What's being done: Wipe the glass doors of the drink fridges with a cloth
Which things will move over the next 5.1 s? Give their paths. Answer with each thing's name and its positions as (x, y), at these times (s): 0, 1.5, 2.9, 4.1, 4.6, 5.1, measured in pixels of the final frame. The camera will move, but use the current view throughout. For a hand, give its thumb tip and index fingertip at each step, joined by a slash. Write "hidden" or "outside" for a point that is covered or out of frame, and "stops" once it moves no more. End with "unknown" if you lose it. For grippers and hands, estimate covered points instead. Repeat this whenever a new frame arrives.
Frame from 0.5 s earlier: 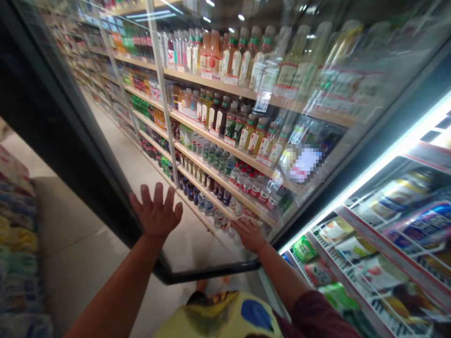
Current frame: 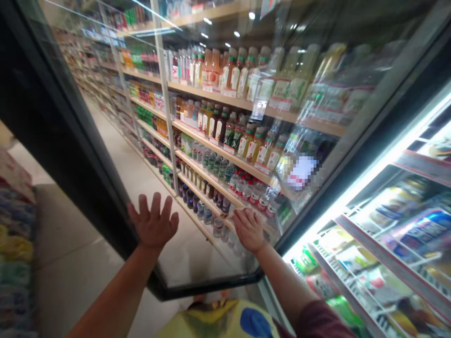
small pale cloth: (243, 215) (238, 176) (323, 184) (200, 210) (196, 211) (228, 203)
right hand: (238, 222)/(231, 211) (232, 195)/(229, 179) (302, 194)/(320, 186) (202, 219)/(193, 210) (204, 221)/(191, 214) (227, 214)/(220, 204)

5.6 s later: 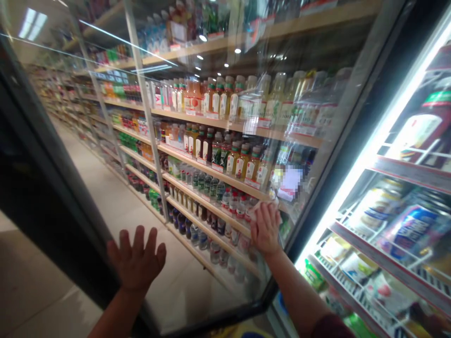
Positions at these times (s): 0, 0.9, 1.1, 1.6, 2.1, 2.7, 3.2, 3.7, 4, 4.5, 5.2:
small pale cloth: (264, 208) (300, 211) (302, 208) (266, 193) (259, 189) (286, 189) (272, 189) (287, 190) (305, 195) (276, 170) (153, 265)
left hand: (162, 241)/(156, 232) (201, 212)/(191, 190) (201, 213)/(193, 192) (202, 211)/(193, 191) (202, 207)/(194, 188) (200, 203)/(192, 184) (201, 205)/(192, 186) (201, 205)/(192, 186) (197, 208)/(191, 187) (177, 201)/(159, 179) (133, 203)/(113, 162)
right hand: (254, 221)/(258, 206) (284, 221)/(299, 210) (285, 217)/(302, 208) (253, 212)/(262, 194) (247, 209)/(255, 192) (269, 204)/(283, 190) (255, 208)/(266, 192) (270, 208)/(283, 195) (287, 208)/(302, 196) (255, 193)/(269, 173) (175, 267)/(150, 264)

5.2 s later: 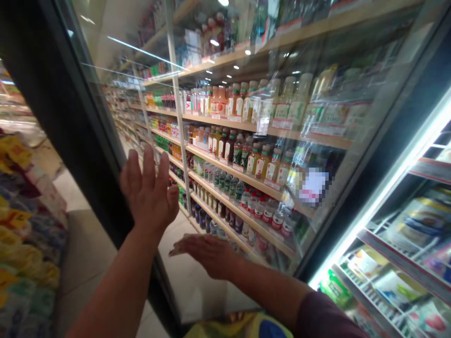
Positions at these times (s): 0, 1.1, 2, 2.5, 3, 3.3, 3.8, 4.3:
small pale cloth: (185, 246) (250, 175) (315, 152) (247, 109) (335, 187) (301, 149) (210, 177) (158, 151)
black-framed glass fridge door: (225, 167) (221, 167) (216, 142) (216, 144) (211, 140) (211, 138) (216, 149) (228, 148)
left hand: (177, 190)/(166, 157) (184, 182)/(168, 156) (186, 179)/(171, 155) (189, 178)/(170, 154) (188, 178)/(169, 153) (189, 180)/(170, 155) (205, 205)/(212, 185) (178, 172)/(171, 149)
right hand: (201, 251)/(182, 244) (245, 197)/(245, 177) (300, 159)/(321, 144) (240, 136)/(240, 105) (324, 192)/(346, 184) (281, 164)/(302, 145) (222, 187)/(224, 162) (262, 184)/(278, 167)

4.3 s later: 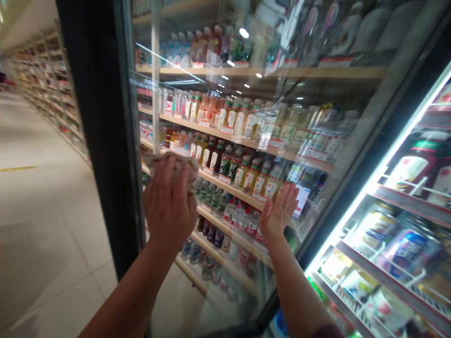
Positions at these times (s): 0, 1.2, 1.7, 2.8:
small pale cloth: (171, 167) (228, 192) (226, 201) (241, 158)
left hand: (190, 191)/(190, 166) (235, 213)/(243, 196) (231, 220)/(242, 204) (243, 182)/(261, 165)

